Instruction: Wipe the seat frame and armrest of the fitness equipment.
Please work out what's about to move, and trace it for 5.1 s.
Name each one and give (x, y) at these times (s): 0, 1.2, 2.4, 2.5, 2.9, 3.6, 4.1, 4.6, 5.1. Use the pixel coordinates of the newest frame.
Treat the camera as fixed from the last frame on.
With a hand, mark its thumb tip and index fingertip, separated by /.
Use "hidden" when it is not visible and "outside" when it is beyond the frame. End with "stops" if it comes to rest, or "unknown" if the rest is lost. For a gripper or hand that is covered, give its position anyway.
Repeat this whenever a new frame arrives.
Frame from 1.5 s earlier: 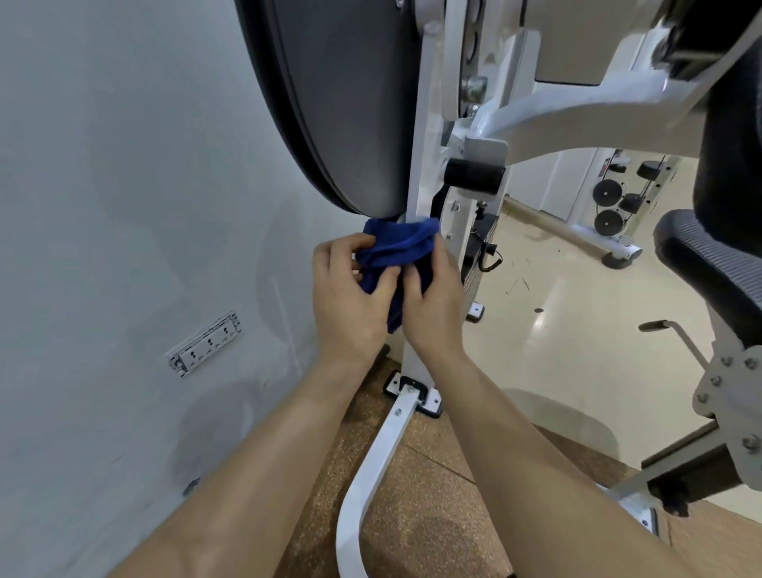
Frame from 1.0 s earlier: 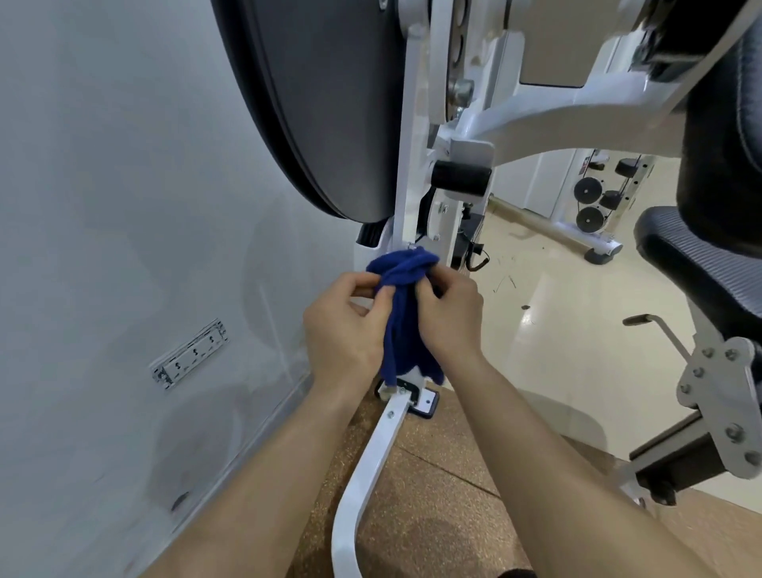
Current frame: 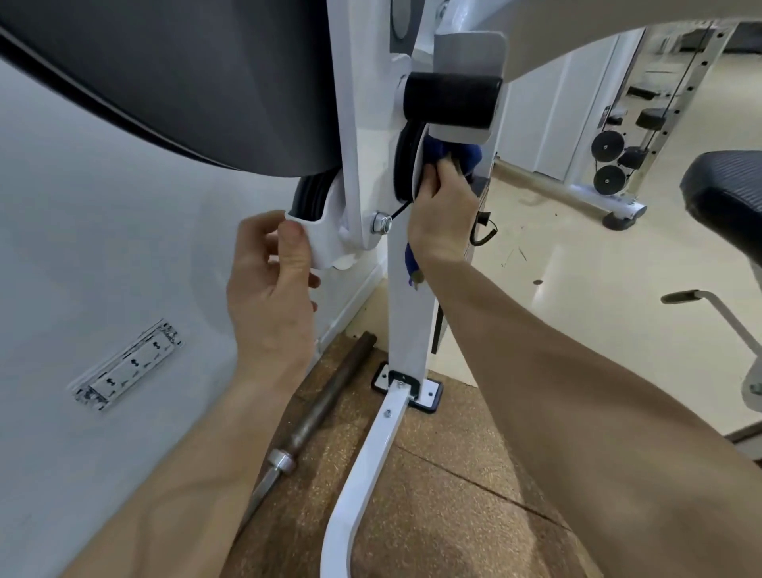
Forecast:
blue cleaning cloth: (450, 157) (424, 172) (403, 253) (410, 234) (384, 285) (335, 37) (347, 359) hidden hidden
left hand: (284, 218)/(297, 230) (293, 214)/(307, 235) (289, 218)/(303, 258) (292, 218)/(303, 259) (289, 217)/(299, 250) (290, 234)/(304, 235) (321, 280)/(312, 264) unknown
right hand: (435, 173)/(421, 181) (422, 187)/(429, 150) (428, 204)/(415, 195) (435, 183)/(424, 175) (423, 198)/(430, 149) outside (374, 283)/(350, 253) unknown

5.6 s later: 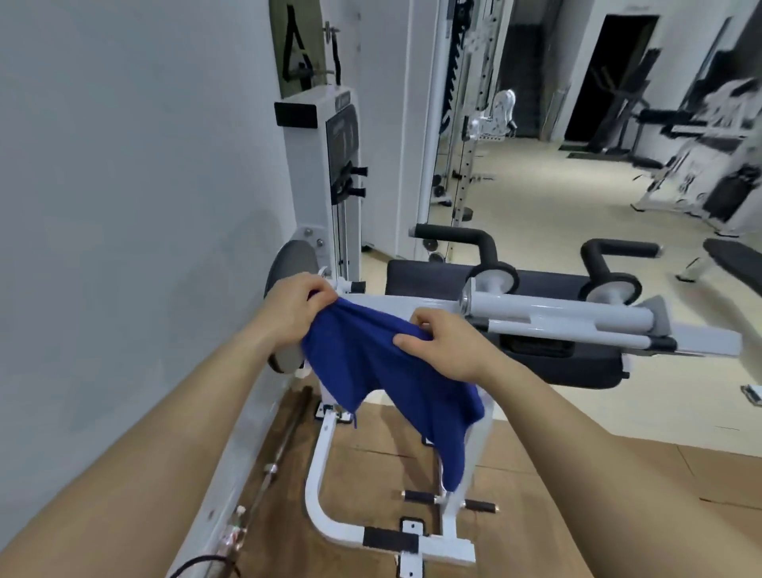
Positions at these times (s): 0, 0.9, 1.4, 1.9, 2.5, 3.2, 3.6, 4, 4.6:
blue cleaning cloth: (387, 364) (381, 316) (349, 312) (399, 319) (353, 320) (335, 299) (341, 297) stops
left hand: (331, 289)/(333, 305) (357, 271)/(365, 274) (345, 285)/(360, 297) (389, 293)/(392, 304) (343, 286)/(357, 292) (326, 277)/(335, 273) (330, 273)/(340, 271) (324, 272)/(336, 260) (329, 278)/(337, 268)
right hand: (395, 337)/(418, 345) (407, 283)/(422, 276) (364, 294)/(367, 308) (410, 296)/(419, 305) (359, 294)/(365, 304) (339, 283)/(341, 276) (341, 272)/(347, 285) (341, 276)/(348, 281) (340, 278)/(348, 284)

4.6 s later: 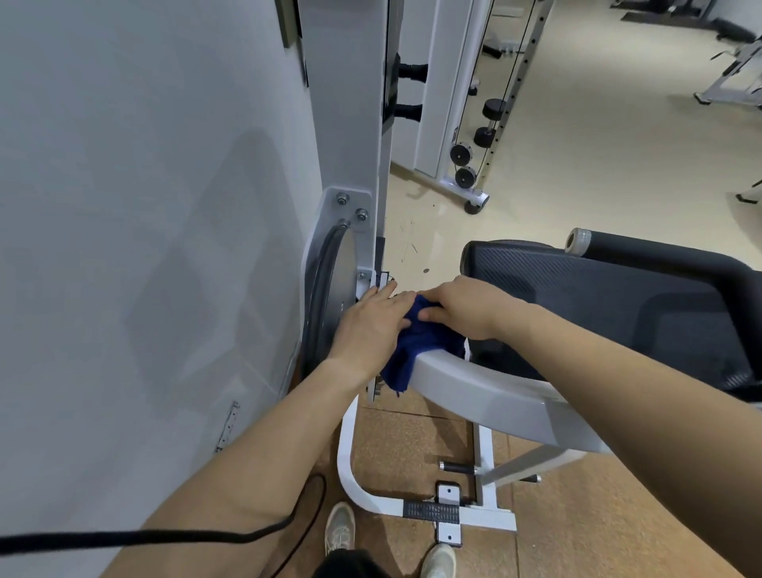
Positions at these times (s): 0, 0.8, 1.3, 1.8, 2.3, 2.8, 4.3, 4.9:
blue cleaning cloth: (418, 338) (387, 344) (376, 370) (399, 308) (437, 357) (444, 360) (592, 504) outside
left hand: (402, 315)/(411, 292) (375, 349)/(358, 322) (378, 388)/(362, 362) (381, 311)/(370, 278) (406, 351)/(424, 324) (424, 367)/(425, 333) (558, 501)/(584, 484) outside
right hand: (420, 313)/(428, 316) (378, 323)/(362, 319) (379, 362)/(357, 362) (402, 281)/(379, 280) (464, 345)/(449, 338) (462, 366)/(456, 360) (611, 531)/(607, 496) outside

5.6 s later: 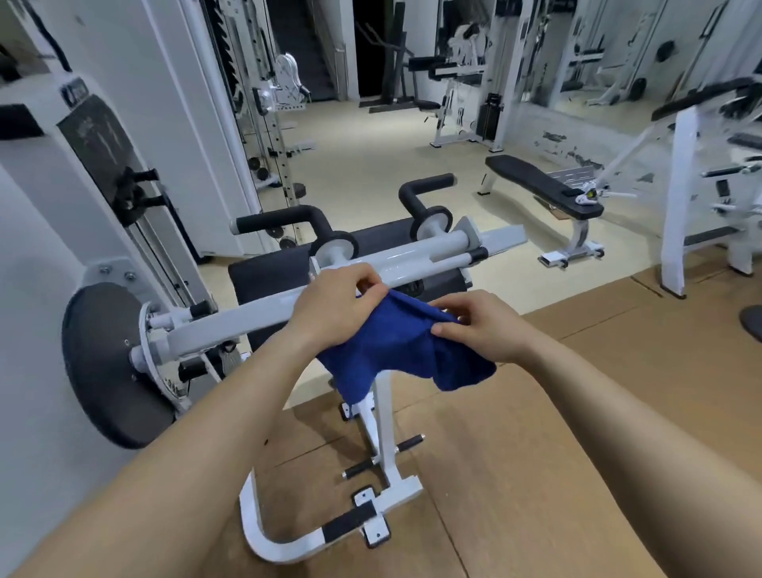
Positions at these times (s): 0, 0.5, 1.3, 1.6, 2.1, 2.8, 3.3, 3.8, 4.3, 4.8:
blue cleaning cloth: (399, 340) (396, 268) (426, 262) (377, 258) (422, 256) (417, 272) (470, 274) (554, 243) (500, 242) (493, 243)
left hand: (381, 283)/(381, 293) (363, 208)/(361, 208) (421, 259)/(411, 237) (379, 278)/(361, 255) (420, 275)/(417, 244) (404, 291)/(413, 268) (453, 273)/(458, 266) (534, 243)/(532, 224) (498, 245)/(475, 228) (478, 227)/(468, 237)
right hand: (435, 327)/(420, 318) (434, 213)/(426, 208) (438, 254)/(431, 231) (389, 273)/(381, 250) (436, 271)/(433, 243) (432, 279)/(426, 248) (484, 275)/(474, 263) (562, 224)/(551, 221) (511, 232)/(487, 225) (491, 220)/(488, 235)

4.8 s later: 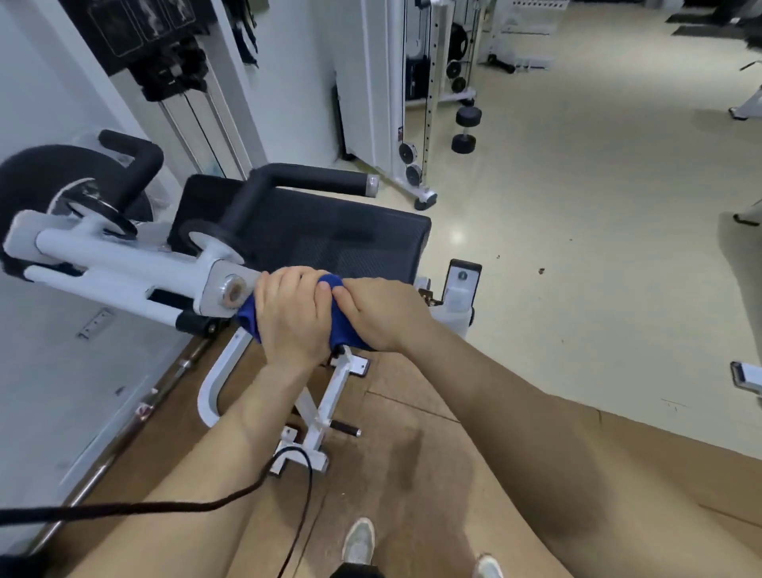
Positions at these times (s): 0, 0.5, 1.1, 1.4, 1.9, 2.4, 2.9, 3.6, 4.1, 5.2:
blue cleaning cloth: (335, 316) (377, 334) (382, 327) (344, 323) (394, 336) (420, 335) (424, 331) (457, 329) (457, 317) (463, 318)
left hand: (316, 281)/(318, 285) (369, 304)/(368, 303) (371, 309)/(372, 307) (327, 291)/(335, 294) (388, 331)/(386, 305) (421, 331)/(411, 313) (476, 319)/(464, 305) (479, 300)/(476, 291) (475, 290)/(472, 286) (471, 299)/(464, 291)
right hand: (339, 283)/(348, 301) (387, 308)/(377, 286) (401, 308)/(384, 299) (350, 302)/(355, 295) (414, 331)/(415, 302) (442, 333)/(435, 307) (471, 322)/(455, 303) (477, 304)/(473, 298) (468, 298)/(468, 298) (472, 300)/(456, 293)

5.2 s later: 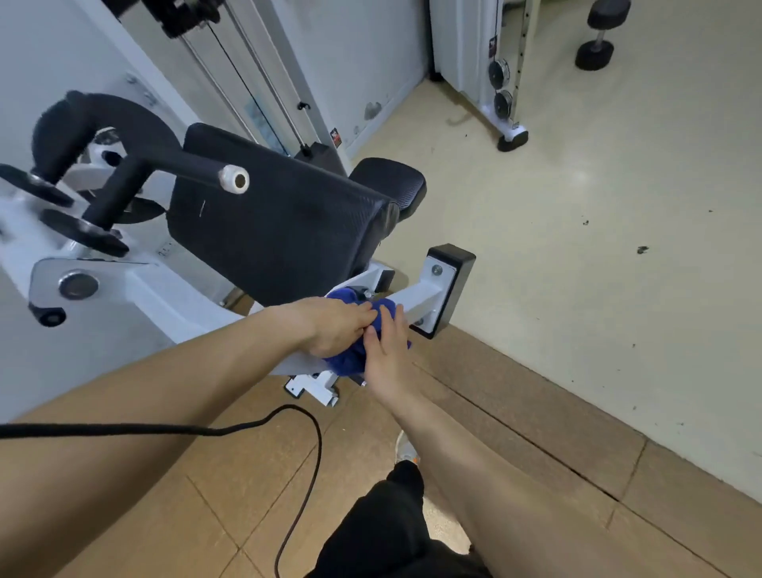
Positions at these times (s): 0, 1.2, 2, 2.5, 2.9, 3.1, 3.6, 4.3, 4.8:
blue cleaning cloth: (357, 340) (386, 298) (451, 273) (453, 268) (454, 275) (481, 311) (326, 477) outside outside
left hand: (361, 323)/(375, 306) (421, 295)/(421, 288) (452, 268)/(437, 261) (459, 279)/(432, 273) (453, 288)/(450, 283) (470, 317)/(466, 305) (285, 492)/(279, 484) outside outside
right hand: (369, 322)/(373, 304) (433, 308)/(430, 299) (437, 264)/(428, 273) (443, 261)/(432, 268) (446, 269)/(438, 273) (466, 296)/(462, 290) (310, 437)/(302, 437) outside outside

